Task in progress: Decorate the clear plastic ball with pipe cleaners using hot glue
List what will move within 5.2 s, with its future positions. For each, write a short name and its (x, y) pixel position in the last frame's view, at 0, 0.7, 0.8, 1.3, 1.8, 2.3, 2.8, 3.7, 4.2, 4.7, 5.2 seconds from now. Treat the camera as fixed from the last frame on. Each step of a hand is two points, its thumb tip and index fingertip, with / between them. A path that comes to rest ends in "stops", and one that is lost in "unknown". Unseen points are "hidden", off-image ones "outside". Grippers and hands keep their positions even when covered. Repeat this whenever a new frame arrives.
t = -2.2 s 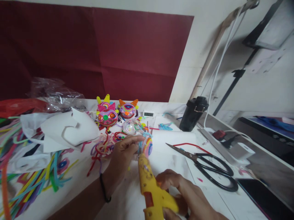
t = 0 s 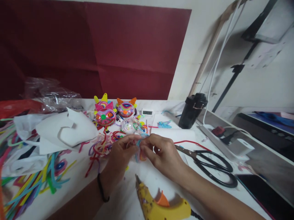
left hand: (140, 147)/(141, 139) (140, 148)/(145, 138) (141, 149)/(145, 139) (144, 153)/(148, 140) (141, 154)/(147, 140) (142, 155)/(147, 139) (143, 154)/(146, 137) (143, 154)/(145, 136) (144, 155)/(144, 135) (143, 155)/(145, 135) (146, 152)/(144, 134)
right hand: (144, 147)/(141, 152) (146, 146)/(145, 152) (147, 147)/(145, 152) (149, 149)/(147, 154) (149, 150)/(146, 155) (151, 150)/(148, 155) stops

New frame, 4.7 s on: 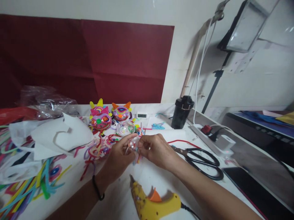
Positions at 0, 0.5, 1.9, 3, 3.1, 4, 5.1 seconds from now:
clear plastic ball decorated with colorful pipe cleaners: (134, 149) (135, 150) (138, 153) stops
right hand: (143, 149)/(139, 151) (143, 149)/(140, 152) (142, 142)/(143, 144) (146, 141)/(144, 144) (147, 142)/(144, 146) (145, 144)/(143, 146) (141, 148)/(146, 144)

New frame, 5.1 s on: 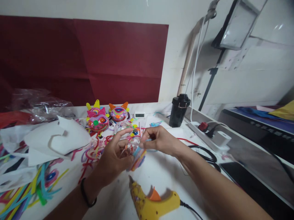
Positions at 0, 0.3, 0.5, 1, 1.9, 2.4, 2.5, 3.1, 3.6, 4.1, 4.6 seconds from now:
clear plastic ball decorated with colorful pipe cleaners: (136, 154) (137, 154) (138, 154) (140, 157) (134, 151) (129, 145) (129, 144) (128, 143) (131, 143) (134, 143) (135, 143)
yellow hot glue gun: (147, 205) (147, 205) (147, 205) (147, 205) (147, 205) (147, 205) (144, 205) (144, 202) (152, 178) (156, 178) (157, 178)
left hand: (138, 157)/(133, 131) (139, 159)/(134, 132) (138, 159)/(133, 131) (138, 161)/(137, 135) (137, 149)/(137, 145) (129, 139)/(128, 138) (128, 139)/(127, 137) (129, 139)/(127, 135) (132, 141)/(128, 140) (136, 144)/(131, 142) (136, 146)/(134, 143)
right hand: (138, 148)/(143, 144) (141, 149)/(138, 136) (143, 149)/(138, 142) (143, 152)/(143, 143) (136, 150)/(133, 138) (159, 187)/(148, 177) (157, 205)/(150, 201) (152, 207)/(144, 194) (158, 189)/(152, 171) (162, 189)/(154, 171) (162, 187)/(154, 173)

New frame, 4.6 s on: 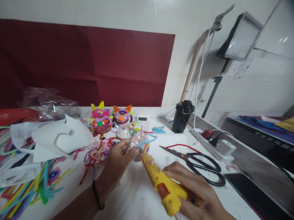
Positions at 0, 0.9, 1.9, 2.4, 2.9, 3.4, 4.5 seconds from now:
yellow hot glue gun: (161, 183) (163, 180) (167, 174) (166, 177) (171, 171) (173, 167) (173, 171)
left hand: (140, 149)/(138, 146) (140, 150)/(139, 148) (141, 150)/(141, 147) (141, 150)/(141, 147) (141, 152)/(141, 147) (141, 153)/(141, 150) (141, 153)/(140, 152)
right hand: (167, 193)/(160, 177) (169, 192)/(161, 176) (175, 190)/(167, 171) (174, 194)/(166, 180) (179, 188)/(171, 169) (176, 182)/(170, 167) (177, 190)/(172, 173)

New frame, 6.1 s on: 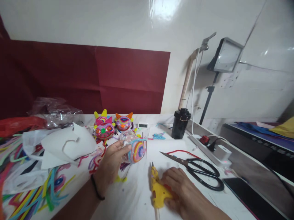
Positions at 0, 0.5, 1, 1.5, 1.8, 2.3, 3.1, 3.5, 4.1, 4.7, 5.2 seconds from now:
clear plastic ball decorated with colorful pipe cleaners: hidden (145, 162) (148, 167) (149, 171) (149, 172) (149, 173) (147, 173) (149, 173) (145, 167) (145, 165) (147, 168)
right hand: (168, 198)/(160, 188) (153, 155)/(149, 150) (154, 156)/(149, 155) (156, 161)/(149, 164) (157, 161)/(151, 168) (157, 159)/(152, 168) (156, 161)/(147, 165) (157, 159)/(148, 165) (152, 156)/(154, 159) (150, 161)/(156, 153) (151, 162)/(150, 157)

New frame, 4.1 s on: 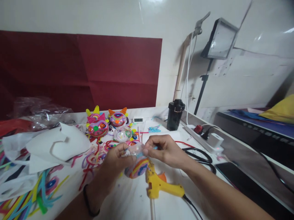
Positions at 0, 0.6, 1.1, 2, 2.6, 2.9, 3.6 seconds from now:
right hand: (143, 151)/(146, 154) (141, 157)/(148, 148) (142, 157)/(142, 151) (139, 164)/(139, 147) (138, 154)/(139, 141) (138, 155)/(138, 142) (139, 159)/(136, 143)

